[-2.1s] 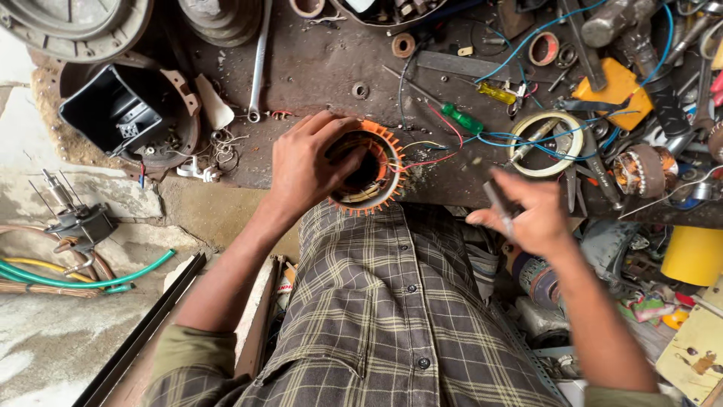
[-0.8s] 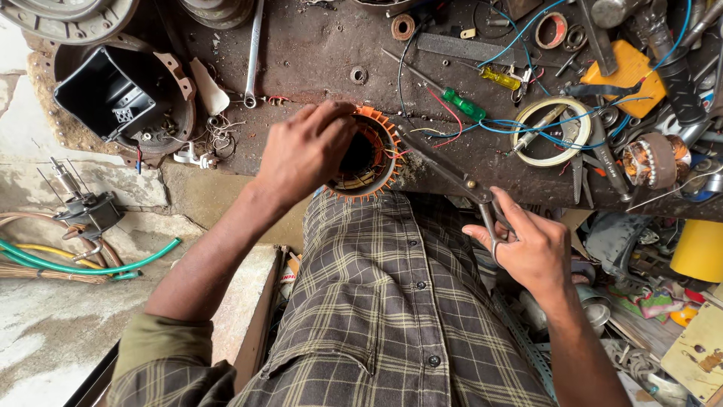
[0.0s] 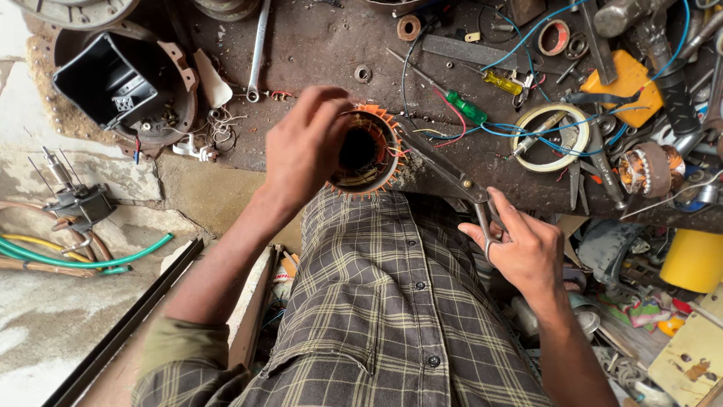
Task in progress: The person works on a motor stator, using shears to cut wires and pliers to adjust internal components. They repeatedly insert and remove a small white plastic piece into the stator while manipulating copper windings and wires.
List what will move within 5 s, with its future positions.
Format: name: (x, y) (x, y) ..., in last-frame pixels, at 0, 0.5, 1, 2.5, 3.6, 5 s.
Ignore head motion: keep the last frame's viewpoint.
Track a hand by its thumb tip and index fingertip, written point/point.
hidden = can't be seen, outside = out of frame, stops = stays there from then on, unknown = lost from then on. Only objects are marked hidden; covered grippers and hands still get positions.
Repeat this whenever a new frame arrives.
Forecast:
orange finned motor stator: (361, 150) (350, 149) (362, 148) (374, 134) (390, 131) (379, 136)
large metal shears: (467, 184) (452, 173) (471, 187) (478, 148) stops
small yellow-handled screwdriver: (499, 81) (499, 81) (499, 81) (499, 81) (509, 77) (399, 123)
left hand: (345, 122)/(342, 107) (341, 137)/(324, 103) (342, 152)/(359, 125) (358, 128)/(360, 112) (385, 125)/(380, 132) (383, 115)/(370, 86)
right hand: (463, 227)/(493, 189) (468, 218)/(490, 172) (457, 221)/(487, 194) (465, 155)/(470, 130) (504, 86)/(512, 67) (398, 140)/(400, 114)

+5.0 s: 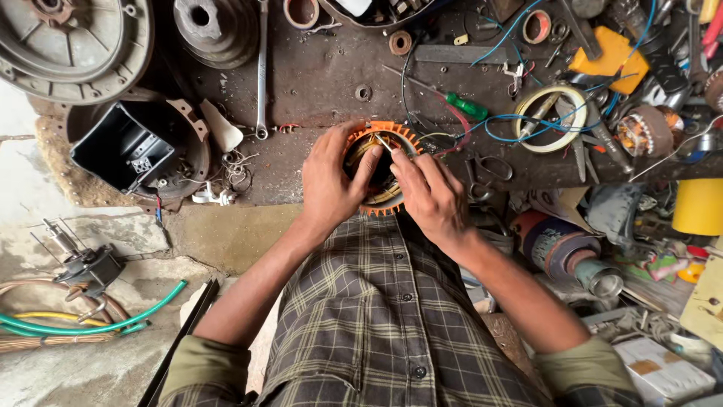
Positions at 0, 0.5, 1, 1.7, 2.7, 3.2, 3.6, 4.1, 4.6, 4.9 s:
small yellow-handled screwdriver: (395, 154) (390, 150) (375, 151) (381, 151) (433, 165) (437, 192) (437, 190) (435, 196) (407, 176) (396, 154)
left hand: (379, 148)/(363, 124) (374, 146)/(361, 124) (372, 149)/(359, 122) (380, 158)/(362, 128) (368, 154)/(374, 141) (355, 152)/(380, 139) (344, 154)/(369, 147) (363, 154)/(369, 136) (365, 136)/(372, 128) (350, 132)/(356, 129)
right hand: (397, 168)/(395, 146) (388, 162)/(397, 152) (373, 159)/(386, 153) (384, 164)/(389, 147) (419, 157)/(427, 141) (424, 186)/(432, 171) (422, 187)/(432, 171) (422, 190)/(431, 175) (396, 178)/(402, 163) (390, 165)/(396, 150)

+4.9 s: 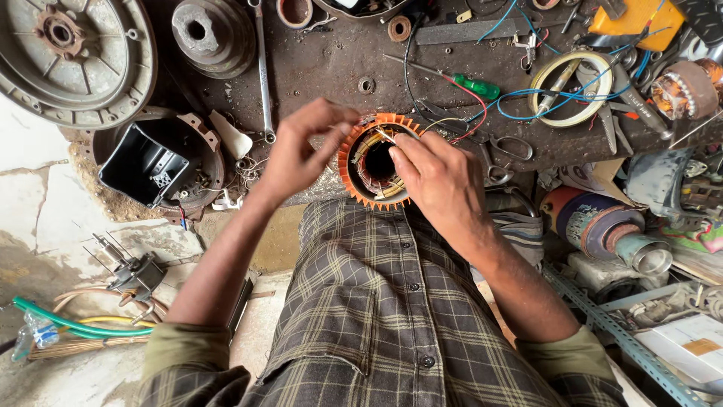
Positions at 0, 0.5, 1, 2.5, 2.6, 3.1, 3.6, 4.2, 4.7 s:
small yellow-handled screwdriver: (395, 142) (392, 134) (389, 133) (393, 141) (390, 142) (388, 148) (438, 153) (437, 165) (438, 166)
left hand: (349, 125)/(355, 121) (362, 139)/(360, 122) (362, 139)/(361, 120) (361, 141)/(363, 121) (361, 140)/(363, 120) (366, 140)/(369, 119) (365, 146)/(378, 128) (356, 145)/(380, 128) (365, 134)/(378, 126)
right hand: (392, 154)/(397, 138) (394, 141)/(403, 138) (389, 148)/(398, 138) (395, 158)/(401, 140) (393, 159)/(400, 142) (387, 155)/(395, 141) (419, 147)/(429, 130) (420, 159)/(429, 145) (422, 160)/(429, 145)

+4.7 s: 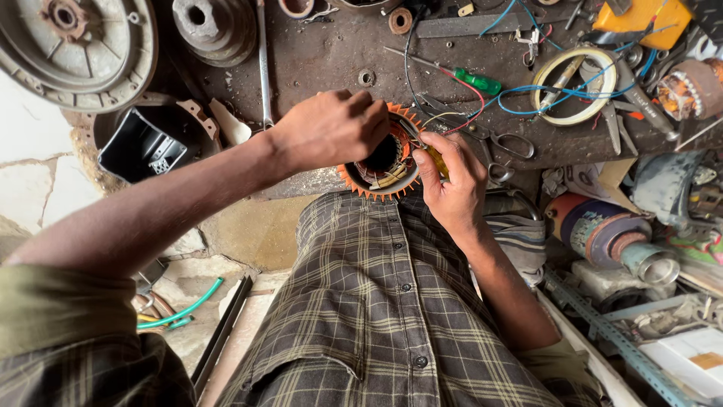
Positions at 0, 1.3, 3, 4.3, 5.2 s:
orange finned motor stator: (381, 151) (375, 149) (370, 76) (375, 112) (369, 118)
small yellow-handled screwdriver: (434, 157) (504, 121) (461, 77) stops
yellow-handled long-nose pliers: hidden hidden hidden (548, 82) (450, 111)
left hand: (363, 123)/(376, 115) (351, 144)/(377, 109) (358, 71)/(359, 55) (354, 92)/(352, 78) (353, 101)/(341, 75)
right hand: (418, 151)/(427, 136) (489, 113)/(499, 102) unknown

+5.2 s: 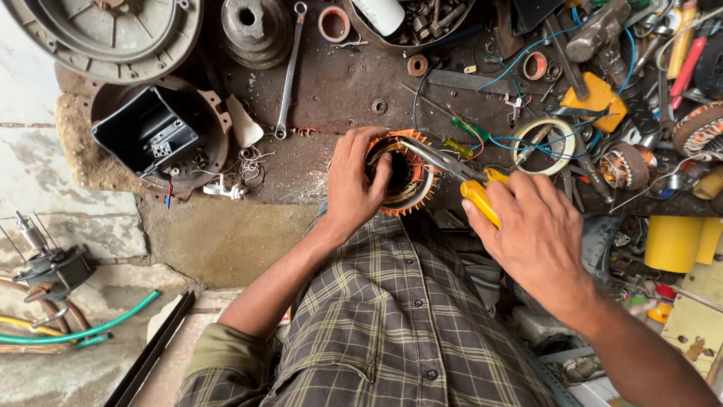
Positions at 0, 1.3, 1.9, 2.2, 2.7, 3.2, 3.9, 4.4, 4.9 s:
yellow-handled long-nose pliers: (472, 184) (449, 198) (436, 215) (428, 216) (442, 200) (477, 188) (473, 160) (489, 201) (493, 207)
left hand: (386, 155)/(383, 132) (391, 160)/(393, 135) (387, 158)/(386, 132) (392, 157)/(393, 137) (389, 155)/(389, 144) (381, 163)/(388, 149) (383, 149)/(386, 135) (391, 146)/(395, 133) (385, 173)/(403, 156)
right hand: (466, 205)/(493, 197) (445, 209)/(467, 214) (456, 200)/(452, 230) (449, 205)/(443, 234) (434, 213)/(457, 215) (467, 210)/(496, 204) (467, 188)/(493, 174) (491, 216)/(501, 227) (488, 223)/(505, 228)

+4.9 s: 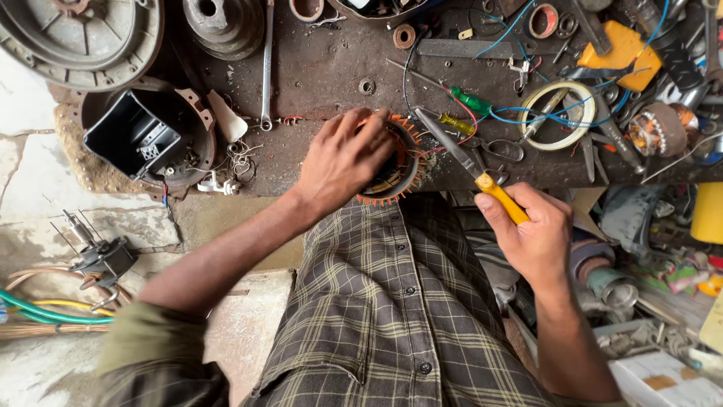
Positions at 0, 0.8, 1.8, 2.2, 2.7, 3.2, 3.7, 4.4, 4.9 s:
orange finned motor stator: (380, 158) (366, 149) (352, 147) (351, 146) (344, 150) (347, 146) (369, 143) (364, 125) (374, 127)
yellow-handled long-nose pliers: (485, 181) (486, 160) (427, 117) (410, 126) (382, 127) (444, 127) (503, 130) (508, 119) (485, 127)
left hand: (371, 156)/(387, 136) (361, 151)/(360, 141) (336, 142)/(329, 134) (333, 141)/(327, 130) (330, 143)/(326, 131) (335, 145)/(328, 131) (364, 148)/(362, 135) (355, 140)/(345, 130) (365, 131)/(364, 136)
right hand: (480, 198)/(500, 201) (484, 178)/(509, 167) (438, 138)/(455, 122) (419, 153)/(452, 137) (408, 146)/(414, 133) (451, 165)/(480, 141) (511, 147)/(535, 135) (513, 133)/(535, 126) (493, 142)/(512, 129)

